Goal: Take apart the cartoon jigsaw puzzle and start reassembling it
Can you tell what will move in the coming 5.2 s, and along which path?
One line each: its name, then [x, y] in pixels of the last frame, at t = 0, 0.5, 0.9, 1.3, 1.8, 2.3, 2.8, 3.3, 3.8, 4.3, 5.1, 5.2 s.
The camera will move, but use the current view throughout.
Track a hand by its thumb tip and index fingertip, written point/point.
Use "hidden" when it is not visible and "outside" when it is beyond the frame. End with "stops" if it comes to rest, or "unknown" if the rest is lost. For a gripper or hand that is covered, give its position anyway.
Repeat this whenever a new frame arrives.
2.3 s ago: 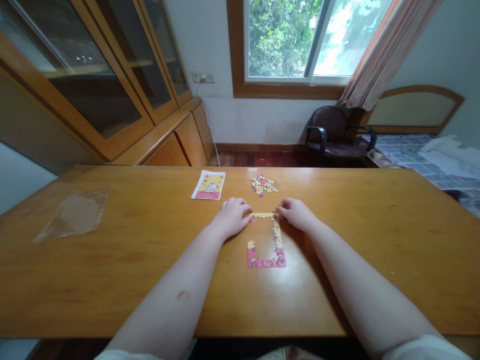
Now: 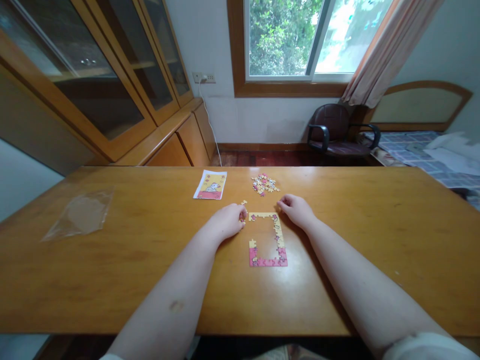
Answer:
yellow puzzle edge piece: [243, 222] [243, 224] [247, 225] [251, 229] [249, 229] [251, 229] [252, 228] [251, 222] stops
left hand: [241, 225]/[244, 220] [241, 228]/[241, 226] [245, 229]/[243, 227] [250, 233]/[248, 229] [245, 233]/[250, 227] [249, 234]/[248, 230] [251, 233]/[249, 231] [250, 225]/[248, 224] [251, 224]/[248, 222] [244, 213]/[245, 210] [236, 207]/[242, 208] [235, 210]/[239, 210]

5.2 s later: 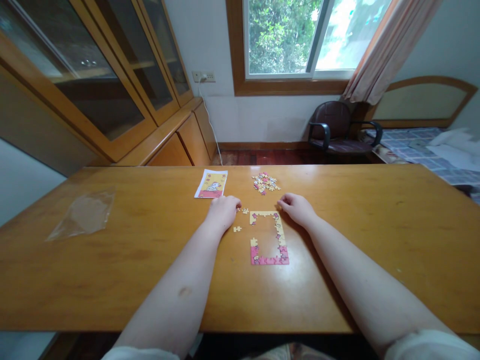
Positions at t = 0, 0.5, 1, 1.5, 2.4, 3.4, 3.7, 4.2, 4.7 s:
yellow puzzle edge piece: [239, 208] [236, 212] [251, 218] [253, 223] stops
left hand: [236, 209]/[241, 209] [234, 215]/[235, 214] [251, 218]/[250, 217] [254, 221]/[254, 217] [248, 227]/[245, 226] [244, 213]/[244, 208] [244, 215]/[242, 214] [242, 215]/[243, 213] [254, 220]/[255, 211]
right hand: [280, 202]/[282, 207] [279, 202]/[282, 207] [263, 221]/[260, 217] [260, 224]/[260, 224] [259, 226]/[259, 228] [262, 218]/[261, 219] [261, 218]/[260, 219] [261, 220]/[260, 220] [261, 219]/[255, 214]

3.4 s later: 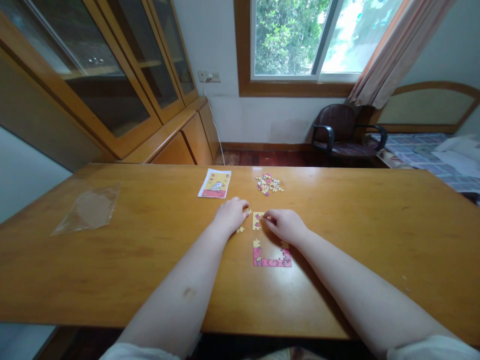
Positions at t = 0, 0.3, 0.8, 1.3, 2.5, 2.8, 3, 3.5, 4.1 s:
yellow puzzle edge piece: [248, 212] [247, 213] [247, 214] [257, 217] [257, 233] stops
left hand: [248, 213]/[248, 209] [247, 216]/[246, 214] [246, 215]/[247, 213] [258, 220]/[259, 212] [254, 230]/[250, 228] [253, 232]/[250, 230] [253, 232]/[249, 230] [243, 233]/[240, 225] [248, 232]/[247, 228]
right hand: [266, 219]/[265, 220] [265, 219]/[263, 220] [265, 221]/[263, 221] [265, 220]/[259, 215] [262, 232]/[260, 230] [262, 233]/[260, 231] [264, 231]/[260, 229] [267, 219]/[265, 219] [265, 224]/[262, 223]

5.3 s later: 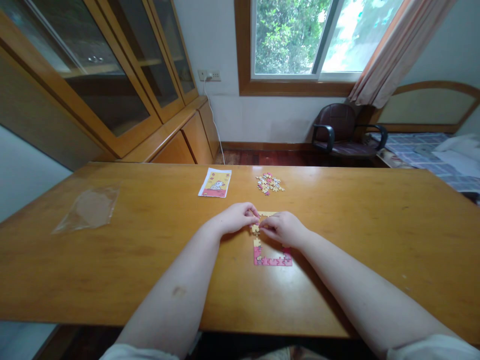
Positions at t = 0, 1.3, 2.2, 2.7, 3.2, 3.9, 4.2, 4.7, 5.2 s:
left hand: [256, 221]/[256, 218] [253, 234]/[249, 225] [252, 233]/[248, 227] [253, 225]/[249, 224] [256, 225]/[255, 213] [257, 224]/[255, 213] [253, 209]/[252, 209] [253, 203]/[252, 204] [264, 203]/[267, 198]
right hand: [262, 229]/[260, 228] [264, 238]/[261, 239] [263, 241]/[262, 243] [262, 239]/[262, 240] [277, 214]/[276, 212] [279, 214]/[277, 214] [279, 202]/[278, 201] [270, 202]/[269, 197] [271, 192]/[271, 190]

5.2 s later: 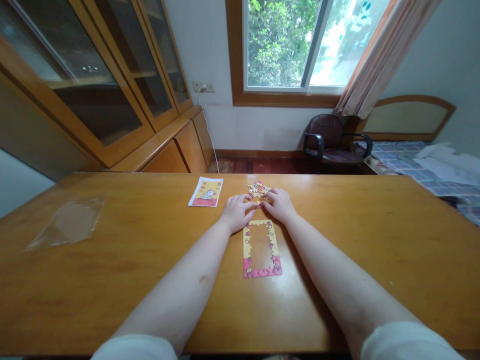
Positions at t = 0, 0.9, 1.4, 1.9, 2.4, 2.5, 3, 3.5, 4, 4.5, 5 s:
pink puzzle piece: [258, 204] [257, 195] [257, 198] [247, 201] stops
right hand: [262, 201]/[261, 198] [259, 205]/[260, 202] [267, 197]/[266, 197] [274, 193]/[272, 190] [268, 196]/[266, 197] [269, 197]/[267, 198] [284, 200]/[281, 200] [270, 200]/[268, 202] [268, 200]/[267, 200] [270, 195]/[268, 188] [272, 196]/[269, 194]

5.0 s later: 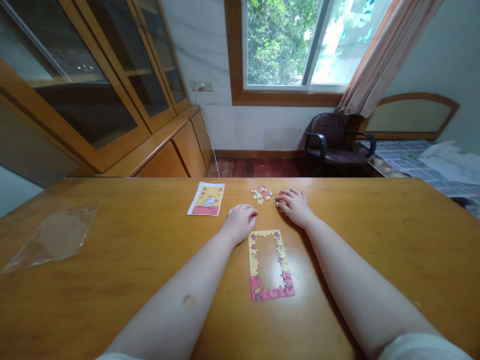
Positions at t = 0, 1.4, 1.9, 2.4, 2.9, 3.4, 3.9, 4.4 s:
left hand: [255, 218]/[258, 216] [255, 217]/[258, 216] [255, 217]/[258, 216] [255, 217]/[258, 216] [255, 218]/[258, 215] [256, 216]/[257, 213] [258, 215]/[253, 202] unknown
right hand: [279, 203]/[275, 200] [300, 188]/[295, 198] [302, 191]/[295, 195] [288, 195]/[282, 200] [273, 206]/[270, 194] [272, 206]/[271, 193] [278, 198]/[275, 197] [273, 205]/[267, 196]

